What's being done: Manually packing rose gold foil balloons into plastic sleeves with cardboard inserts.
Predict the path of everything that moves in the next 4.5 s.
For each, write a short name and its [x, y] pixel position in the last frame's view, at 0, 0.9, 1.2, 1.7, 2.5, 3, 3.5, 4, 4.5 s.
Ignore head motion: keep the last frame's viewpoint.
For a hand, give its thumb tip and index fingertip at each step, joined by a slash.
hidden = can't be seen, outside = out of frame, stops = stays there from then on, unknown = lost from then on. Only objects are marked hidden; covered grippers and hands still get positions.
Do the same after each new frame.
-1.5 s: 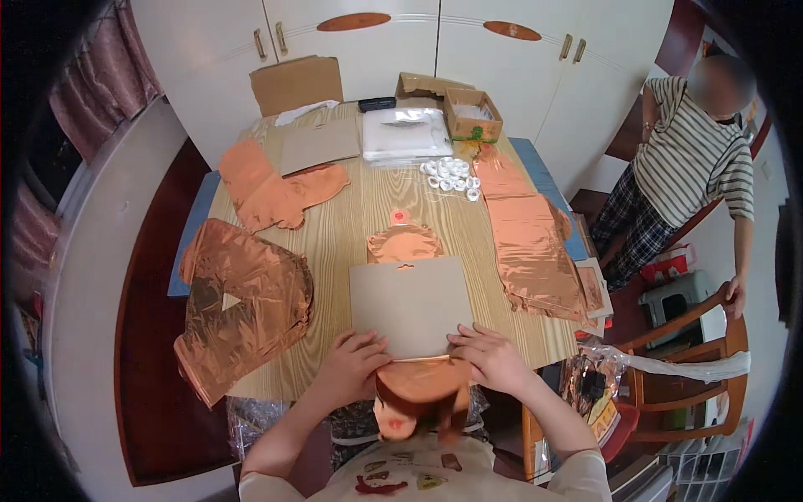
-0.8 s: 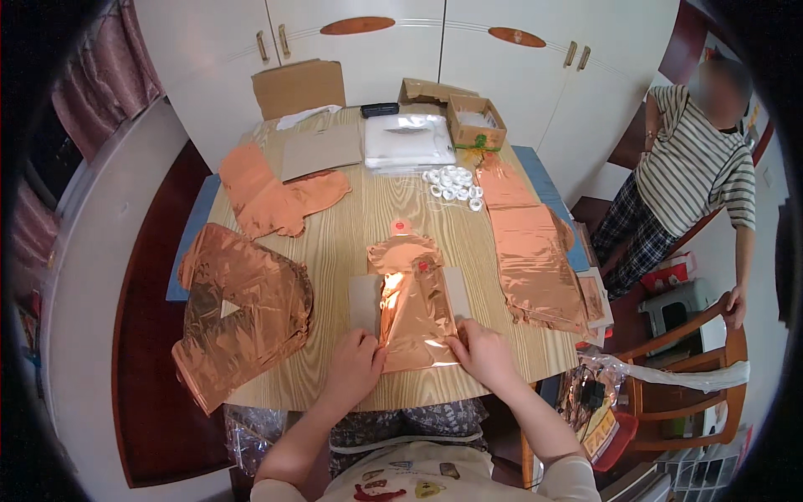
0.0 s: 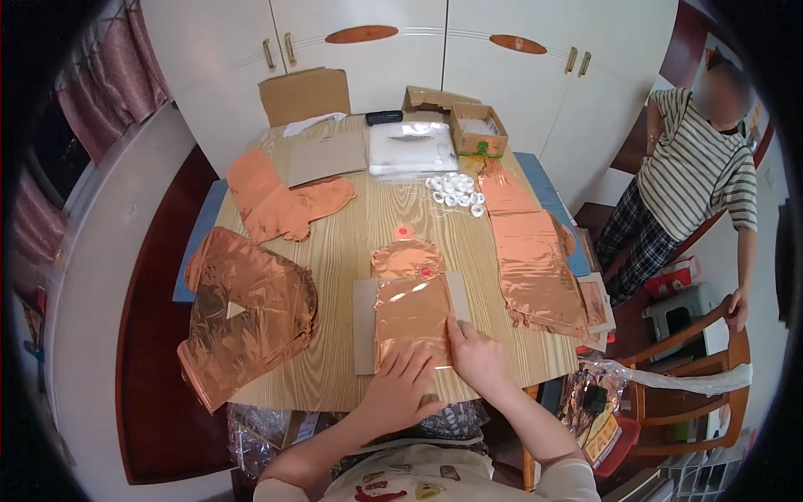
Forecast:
cardboard insert with FALL print: [410, 323] [413, 322] [413, 322] [413, 322] [413, 322] [413, 322] [409, 334] [485, 196] [417, 387]
left hand: [441, 400]/[436, 357] [441, 407]/[440, 354] [441, 409]/[439, 357] [444, 409]/[440, 356] [445, 409]/[440, 356] [444, 408]/[439, 355] [440, 424]/[439, 371] [441, 425]/[439, 372] [340, 396]/[326, 369]
right hand: [457, 342]/[453, 316] [441, 277]/[442, 256] [416, 323]/[415, 292] [425, 280]/[432, 248] [377, 305]/[369, 281] [426, 278]/[426, 258] [452, 285]/[454, 285] [565, 209]/[563, 214] [473, 427]/[477, 425]

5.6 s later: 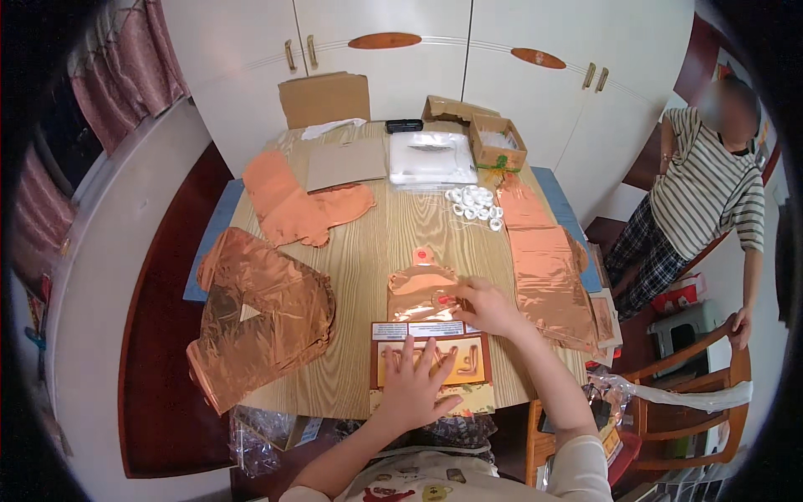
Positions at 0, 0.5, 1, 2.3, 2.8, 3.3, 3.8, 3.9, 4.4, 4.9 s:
rose gold foil balloon bundle: [424, 301] [424, 299] [424, 293] [425, 356] [430, 350] [435, 346] [429, 352] [429, 352] [438, 355] [429, 358]
left hand: [459, 399]/[454, 353] [460, 400]/[454, 354] [459, 406]/[454, 360] [453, 411]/[439, 386] [420, 355]/[423, 321] [432, 376]/[428, 337] [418, 378]/[409, 341] [406, 376]/[398, 341] [433, 359]/[442, 327] [430, 353]/[444, 324]
right hand: [457, 312]/[454, 290] [444, 291]/[450, 266] [443, 299]/[442, 278] [461, 364]/[458, 359] [460, 371]/[456, 359] [451, 359]/[445, 331] [442, 378]/[450, 334] [443, 379]/[451, 333] [444, 376]/[452, 333] [437, 389]/[438, 359]

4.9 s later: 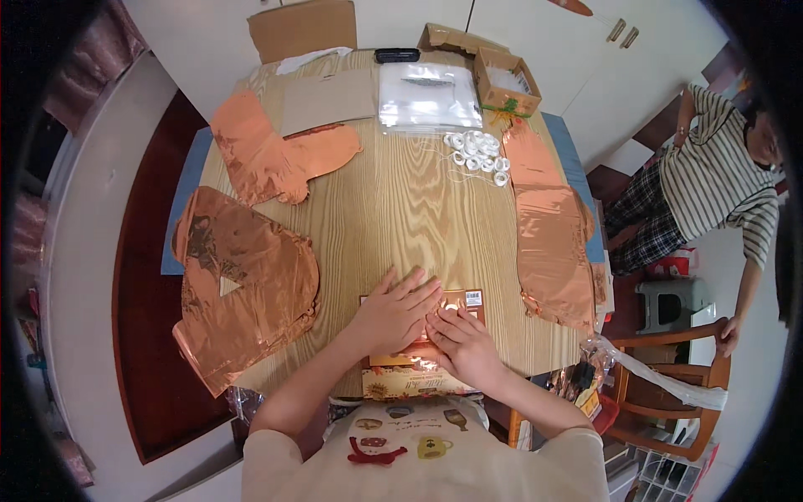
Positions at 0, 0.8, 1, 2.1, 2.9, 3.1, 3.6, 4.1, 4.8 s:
rose gold foil balloon bundle: [422, 333] [429, 325] [432, 324] [439, 317] [436, 317] [437, 313] [433, 326] [429, 328] [409, 330]
cardboard insert with FALL print: [420, 354] [424, 349] [424, 349] [424, 349] [423, 345] [445, 358] [548, 274] [522, 261] [522, 261]
left hand: [423, 322]/[438, 291] [424, 320]/[438, 288] [430, 330]/[441, 290] [430, 334]/[435, 287] [432, 336]/[441, 292] [432, 336]/[441, 293] [432, 333]/[439, 291] [430, 337]/[432, 285] [390, 337]/[366, 278]
right hand: [429, 360]/[431, 329] [442, 359]/[436, 348] [434, 393]/[435, 356] [445, 332]/[456, 285] [435, 393]/[433, 385] [460, 411]/[455, 408] [549, 337]/[550, 333] [445, 307]/[453, 270] [416, 334]/[431, 283]

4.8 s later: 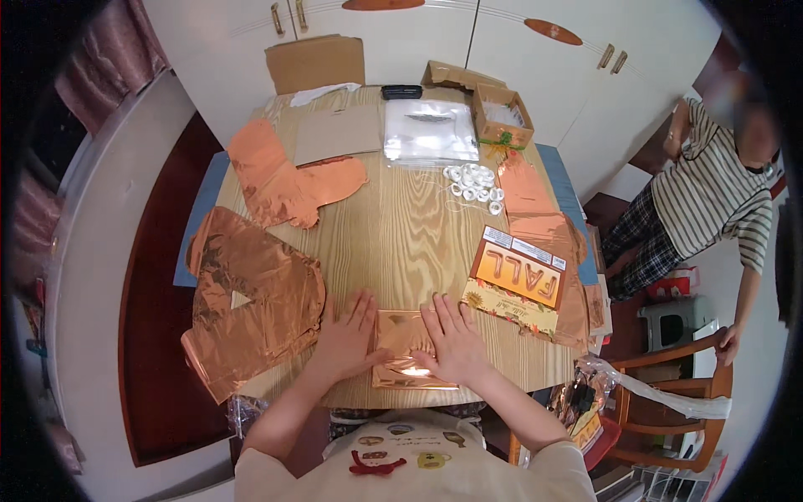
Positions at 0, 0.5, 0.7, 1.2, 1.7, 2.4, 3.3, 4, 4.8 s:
rose gold foil balloon bundle: [409, 349] [400, 367] [404, 380] [342, 357] [317, 340] [405, 333] [409, 333] [394, 357] [344, 376]
cardboard insert with FALL print: [514, 284] [514, 284] [514, 284] [466, 337] [446, 310] [408, 337] [408, 337] [394, 356] [348, 372]
left hand: [391, 356]/[370, 300] [402, 403]/[402, 376] [396, 406]/[401, 383] [320, 372]/[329, 361] [281, 350]/[300, 335] [385, 328]/[395, 331] [411, 369]/[402, 304] [374, 401]/[359, 342] [321, 396]/[327, 385]
right hand: [415, 353]/[430, 306] [411, 381]/[415, 339] [430, 364]/[431, 320] [448, 399]/[452, 364] [494, 300]/[506, 273] [425, 336]/[429, 294] [421, 359]/[428, 297] [437, 394]/[415, 317] [417, 182]/[415, 157]

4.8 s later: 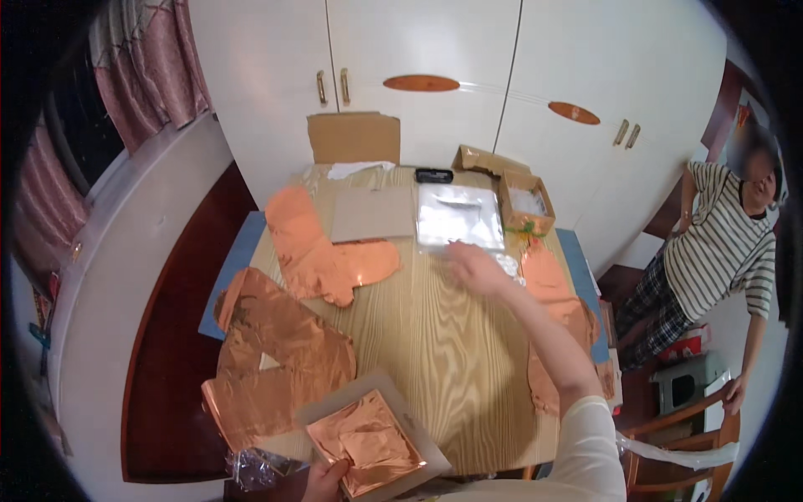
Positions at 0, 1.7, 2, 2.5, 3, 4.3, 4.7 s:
rose gold foil balloon bundle: [366, 443] [397, 452] [394, 441] [394, 442] [396, 443] [401, 448] [417, 452]
cardboard insert with FALL print: [373, 441] [401, 453] [396, 442] [397, 440] [400, 442] [403, 447] [411, 450]
clear plastic sleeve: hidden [455, 377] [456, 382] [456, 385] [454, 395] [420, 415] [426, 427]
left hand: [343, 459]/[349, 449] [376, 468]/[384, 464] [377, 459]/[385, 458] [379, 462]/[385, 463] [393, 463]/[400, 459] [394, 481]/[401, 481] [406, 483]/[413, 485]
right hand: [448, 271]/[446, 245] [439, 399]/[442, 391] [430, 408]/[438, 404] [431, 411]/[439, 405] [422, 425]/[425, 418] [405, 458]/[405, 453] [409, 455]/[403, 444]

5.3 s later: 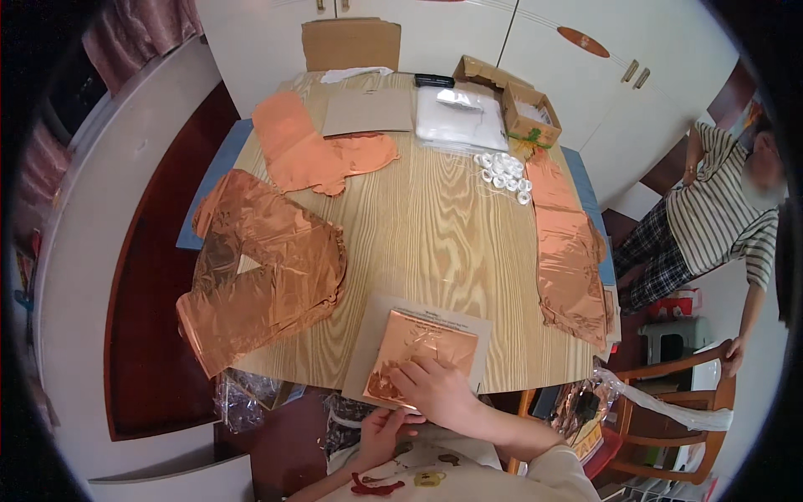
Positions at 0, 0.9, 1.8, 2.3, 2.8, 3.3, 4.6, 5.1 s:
rose gold foil balloon bundle: [423, 360] [422, 366] [425, 352] [427, 347] [404, 369] [406, 374] [404, 385] [403, 376]
cardboard insert with FALL print: [418, 355] [420, 353] [422, 343] [424, 340] [398, 360] [406, 359] [409, 369] [403, 362]
clear plastic sleeve: [424, 339] [422, 347] [423, 342] [424, 339] [399, 360] [406, 359] [409, 369] [403, 362]
left hand: [399, 409]/[410, 407] [404, 405]/[411, 404] [400, 399]/[413, 408] [402, 401]/[413, 407] [391, 401]/[398, 396] [384, 400]/[392, 399] [378, 403]/[384, 398] [379, 407]/[385, 402]
right hand: [408, 391]/[400, 374] [425, 417]/[415, 386] [417, 400]/[410, 375] [414, 397]/[410, 373] [436, 347]/[432, 322] [439, 316]/[436, 322] [431, 320]/[418, 333] [435, 330]/[445, 318]

